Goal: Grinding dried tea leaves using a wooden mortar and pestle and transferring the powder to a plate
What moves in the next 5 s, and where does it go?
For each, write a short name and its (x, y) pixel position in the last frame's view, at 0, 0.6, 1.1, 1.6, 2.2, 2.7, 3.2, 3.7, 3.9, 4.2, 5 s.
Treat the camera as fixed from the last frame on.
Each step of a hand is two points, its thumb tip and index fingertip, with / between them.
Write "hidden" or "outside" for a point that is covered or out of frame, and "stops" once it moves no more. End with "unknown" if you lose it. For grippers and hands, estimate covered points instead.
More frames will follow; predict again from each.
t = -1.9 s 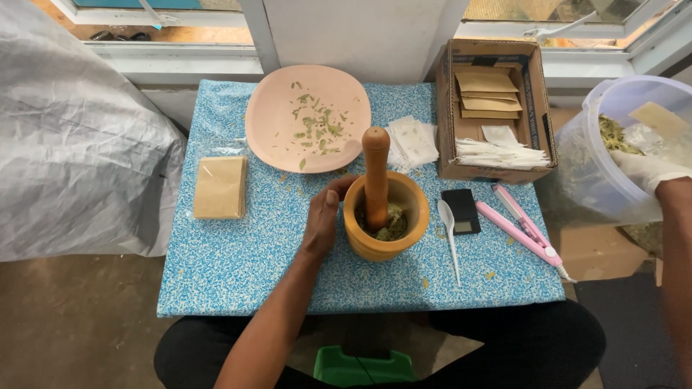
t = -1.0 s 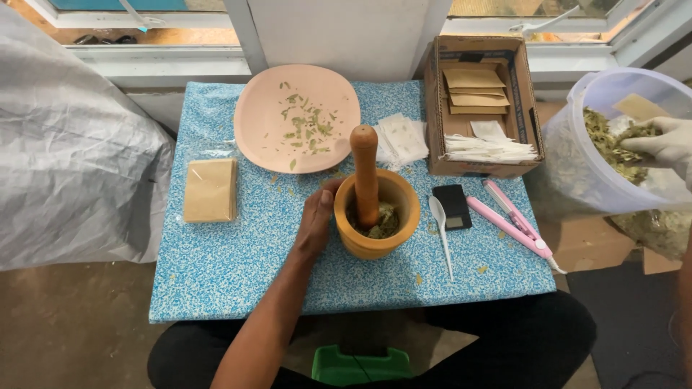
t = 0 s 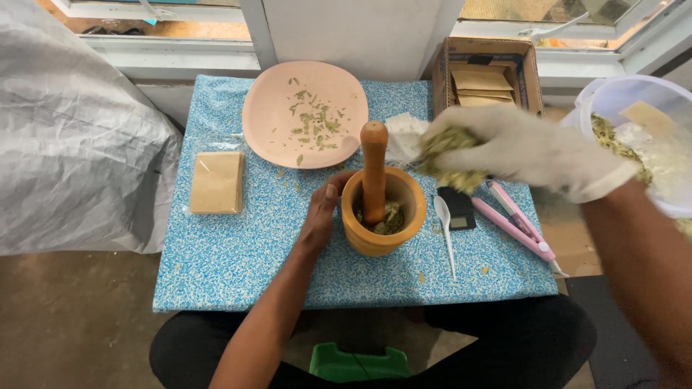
wooden pestle: (374, 171) (374, 171) (374, 171) (374, 171) (374, 171) (371, 165) (404, 158) (379, 185) (388, 175) (387, 181) (387, 181)
handful of dried tea leaves: (451, 158) (388, 200) (383, 200) (386, 203) (382, 217) (382, 217) (382, 217) hidden hidden hidden hidden
left hand: (334, 186)/(364, 174) (329, 186)/(366, 172) (334, 187)/(367, 173) (335, 187)/(366, 173) (333, 187)/(365, 172) (358, 249)/(342, 152) (390, 254)/(337, 161) (388, 255)/(341, 159) stops
right hand: (437, 163)/(422, 159) (382, 205)/(375, 187) (374, 208)/(382, 186) (382, 218)/(382, 181) (396, 191)/(384, 176) (352, 181)/(369, 113) (397, 113)/(394, 112) (355, 156)/(354, 166) (385, 140)/(380, 161) (389, 146)/(379, 166) (369, 150)/(369, 169)

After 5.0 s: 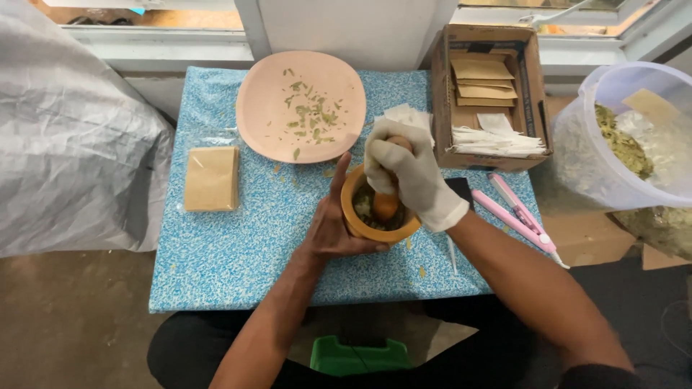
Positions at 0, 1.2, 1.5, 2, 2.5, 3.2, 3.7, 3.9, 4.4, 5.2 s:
left hand: (392, 250)/(346, 153) (392, 251)/(355, 154) (394, 249)/(358, 152) (393, 251)/(360, 153) (388, 249)/(365, 164) stops
right hand: (371, 145)/(371, 164) (365, 160)/(361, 173) (404, 146)/(397, 167) (386, 144)/(387, 163) (358, 159)/(359, 176) (359, 159)/(355, 176) (373, 160)/(371, 175) (388, 151)/(387, 166) (362, 161)/(359, 181) (386, 146)/(385, 164)

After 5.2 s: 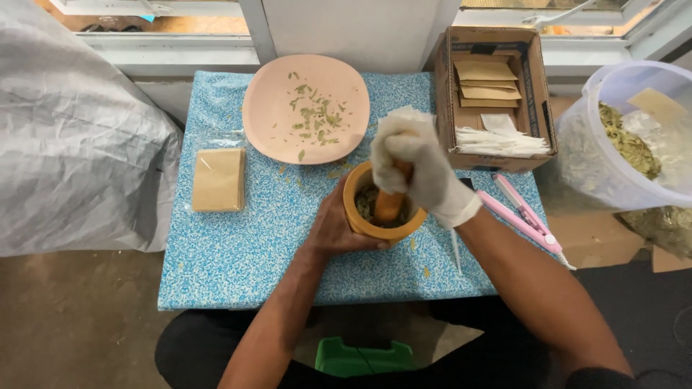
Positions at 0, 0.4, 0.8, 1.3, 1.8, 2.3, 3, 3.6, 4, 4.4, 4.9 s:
wooden pestle: (396, 177) (381, 184) (397, 170) (393, 177) (386, 179) (381, 183) (381, 181) (381, 183) (393, 184) (400, 171) (392, 180)
right hand: (388, 144)/(387, 161) (358, 161)/(356, 173) (408, 142)/(397, 166) (372, 153)/(369, 165) (360, 161)/(358, 175) (367, 162)/(362, 183) (351, 166)/(349, 180) (364, 161)/(360, 174) (364, 156)/(364, 173) (386, 152)/(382, 171) (369, 159)/(357, 172)

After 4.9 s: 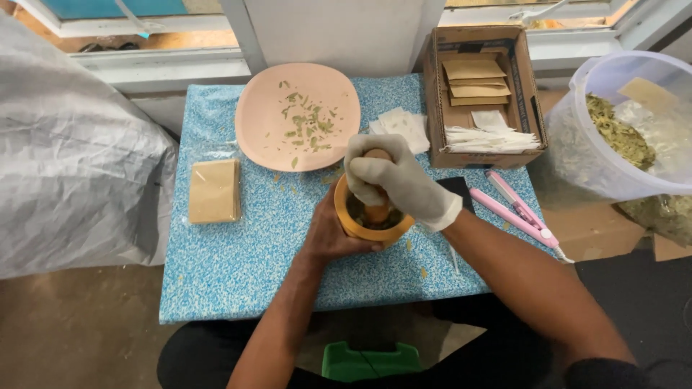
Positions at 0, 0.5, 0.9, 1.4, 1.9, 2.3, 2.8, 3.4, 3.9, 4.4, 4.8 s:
wooden pestle: (376, 185) (367, 179) (391, 166) (384, 173) (376, 180) (389, 172) (378, 180) (378, 177) (389, 170) (387, 176) (380, 184)
right hand: (352, 166)/(342, 179) (336, 164)/(330, 180) (368, 127)/(370, 149) (374, 136)/(369, 160) (362, 151)/(359, 166) (396, 128)/(390, 152) (355, 152)/(349, 169) (356, 138)/(355, 160) (382, 144)/(379, 164) (373, 153)/(369, 166) (359, 158)/(356, 173)

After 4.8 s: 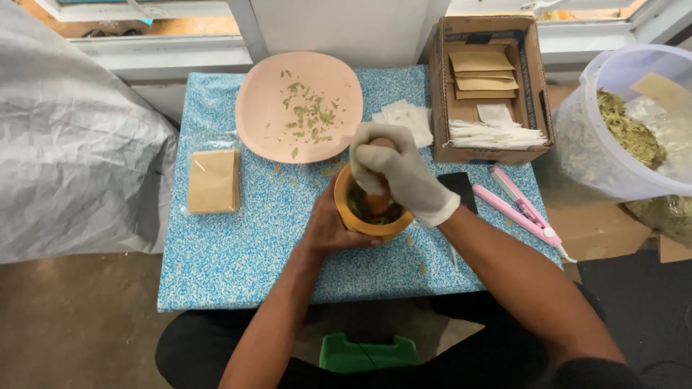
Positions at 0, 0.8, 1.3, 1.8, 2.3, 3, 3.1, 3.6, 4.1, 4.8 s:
wooden mortar: (374, 203) (376, 199) (376, 200) (377, 201) (376, 200) (378, 198) (378, 198) (371, 195) (260, 198) (249, 199)
wooden pestle: (379, 176) (376, 160) (378, 158) (378, 158) (378, 158) (378, 158) (378, 158) (370, 155) (242, 160) (227, 162)
left hand: (386, 243)/(358, 163) (385, 243)/(360, 164) (373, 244)/(362, 164) (318, 190)/(355, 154) (328, 172)/(366, 179) (393, 245)/(340, 144) (393, 243)/(343, 142) (383, 241)/(347, 150) (291, 234)/(228, 172) (278, 242)/(169, 198)
right hand: (358, 150)/(355, 165) (353, 111)/(348, 112) (387, 102)/(375, 81) (446, 164)/(401, 151) (423, 176)/(397, 174) (424, 176)/(402, 178) (423, 174)/(400, 176) (418, 177)/(397, 171) (421, 181)/(386, 159) (357, 134)/(370, 125)

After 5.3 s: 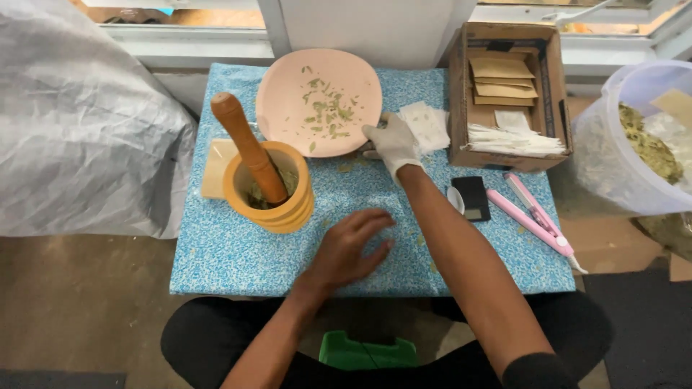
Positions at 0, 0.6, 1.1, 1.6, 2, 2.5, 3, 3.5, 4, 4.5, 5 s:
wooden mortar: (269, 187) (269, 187) (269, 187) (269, 187) (269, 187) (267, 188) (265, 180) stops
wooden pestle: (250, 149) (250, 149) (250, 149) (250, 149) (250, 149) (249, 150) (252, 140) (253, 138) (249, 88) (376, 126) (373, 135)
pink plate: (319, 103) (354, 117) (383, 172) (384, 207) (384, 210) (375, 212) stops
left hand: (389, 247)/(395, 226) (346, 218)/(347, 214) (305, 220)/(325, 240) (315, 230)/(322, 244) (298, 233)/(277, 257) (315, 206)/(217, 183) (302, 203)/(232, 163) (303, 206)/(235, 161) (293, 203)/(243, 165) (302, 204)/(238, 163) (301, 204)/(233, 161)
right hand: (358, 129)/(375, 121) (413, 135)/(411, 130) (447, 189)/(442, 181) (448, 225)/(442, 216) (447, 229)/(442, 221) (437, 234)/(448, 214) (433, 230)/(448, 204) (260, 148)/(277, 96) (217, 71)/(233, 66) (355, 105)/(372, 99) (349, 116)/(378, 95)

